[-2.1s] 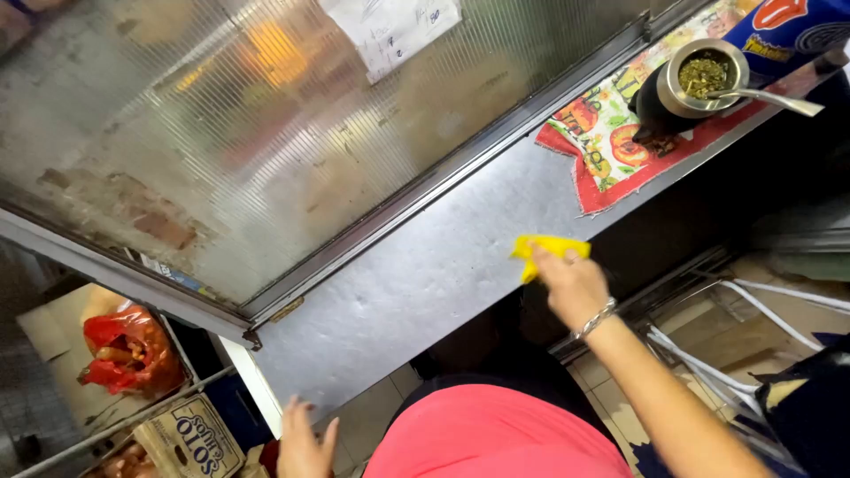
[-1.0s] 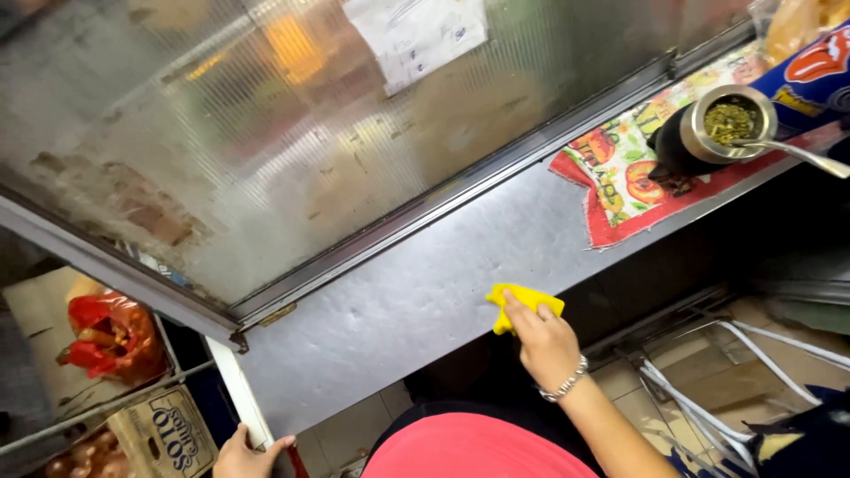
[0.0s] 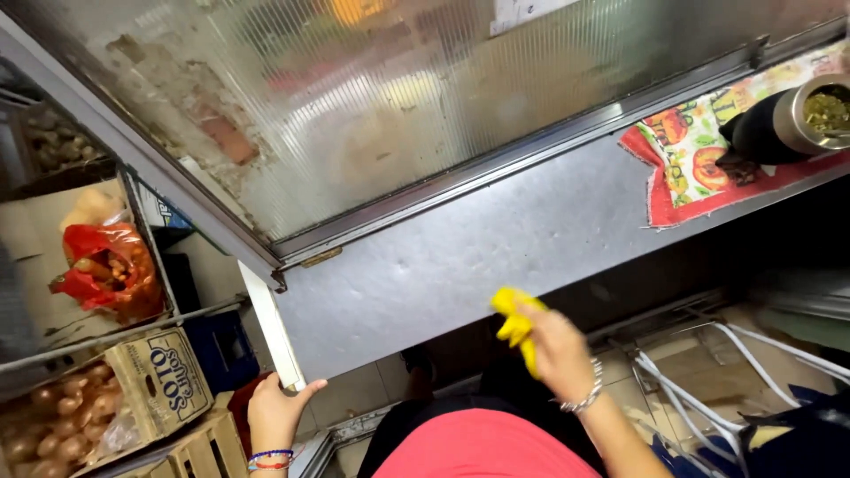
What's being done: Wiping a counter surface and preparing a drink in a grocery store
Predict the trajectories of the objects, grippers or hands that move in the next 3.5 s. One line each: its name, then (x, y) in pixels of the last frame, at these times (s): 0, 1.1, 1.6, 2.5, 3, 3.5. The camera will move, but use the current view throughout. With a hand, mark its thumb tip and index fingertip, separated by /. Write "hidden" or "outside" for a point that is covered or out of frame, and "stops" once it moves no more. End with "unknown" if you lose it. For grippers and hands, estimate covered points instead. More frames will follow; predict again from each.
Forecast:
yellow cleaning cloth: (517, 323) (421, 341) (464, 230) (505, 207) (539, 202) (342, 285)
right hand: (532, 339)/(519, 310) (442, 352)/(408, 333) (452, 250)/(445, 222) (499, 230)/(482, 201) (527, 213)/(529, 198) (342, 303)/(325, 289)

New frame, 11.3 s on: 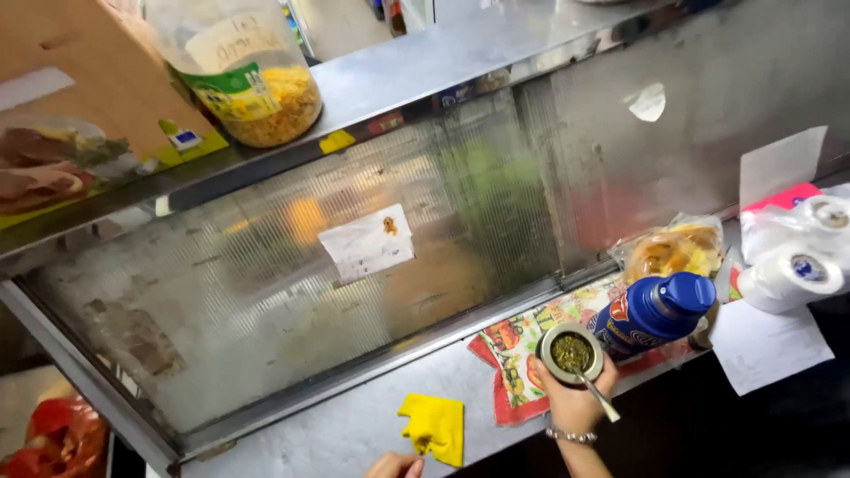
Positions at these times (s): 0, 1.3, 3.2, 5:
mate cup with metal straw: (571, 356) outside outside outside
white sheet of paper: (769, 344) (769, 344) (769, 344) (830, 426)
left hand: (420, 459)/(422, 463) outside/(516, 456) outside outside/(435, 442)
right hand: (534, 365)/(599, 353) outside outside (722, 418)/(733, 442)

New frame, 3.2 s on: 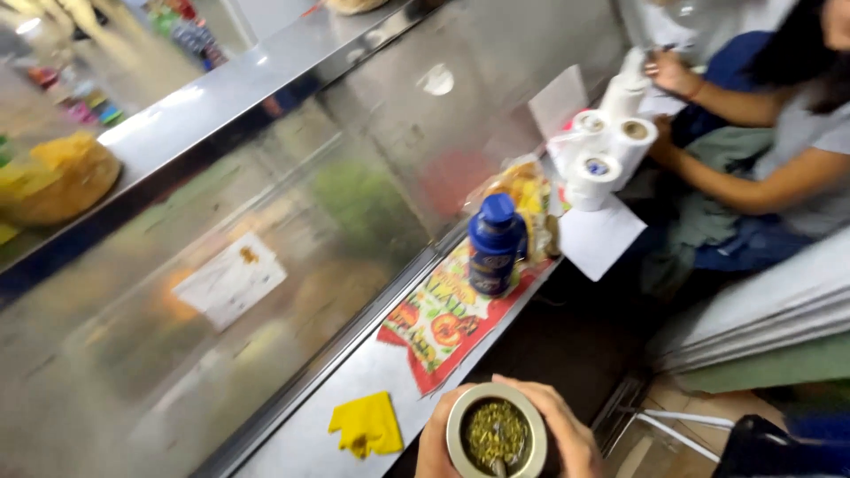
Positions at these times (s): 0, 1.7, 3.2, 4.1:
mate cup with metal straw: (495, 432) (384, 451) outside outside
white sheet of paper: (599, 236) (640, 265) (431, 337) (433, 339)
left hand: (493, 450)/(472, 394) (365, 459)/(351, 425) outside outside
right hand: (526, 463)/(504, 382) (584, 298)/(600, 313) (457, 354)/(448, 348) (479, 357)/(463, 342)

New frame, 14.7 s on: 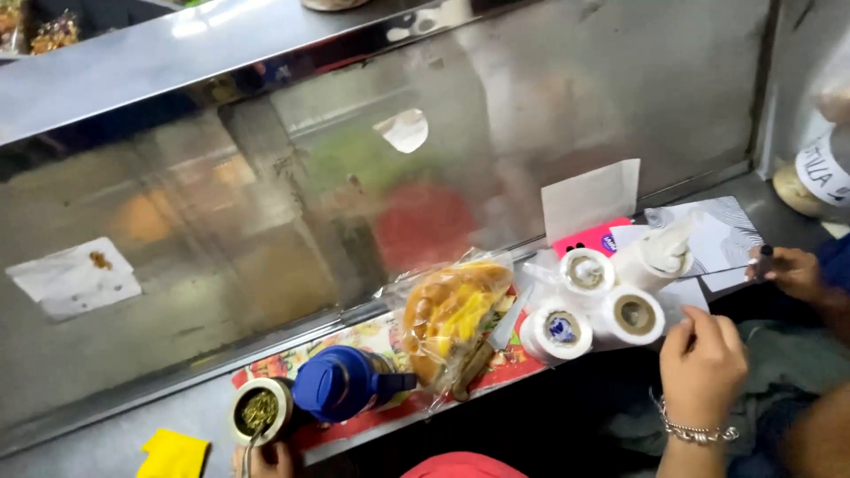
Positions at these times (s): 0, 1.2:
blue thermos with stickers: (343, 382) (445, 359)
left hand: (273, 442)/(264, 434) (276, 445)/(258, 383)
right hand: (693, 326)/(683, 307) (424, 381)/(428, 347)

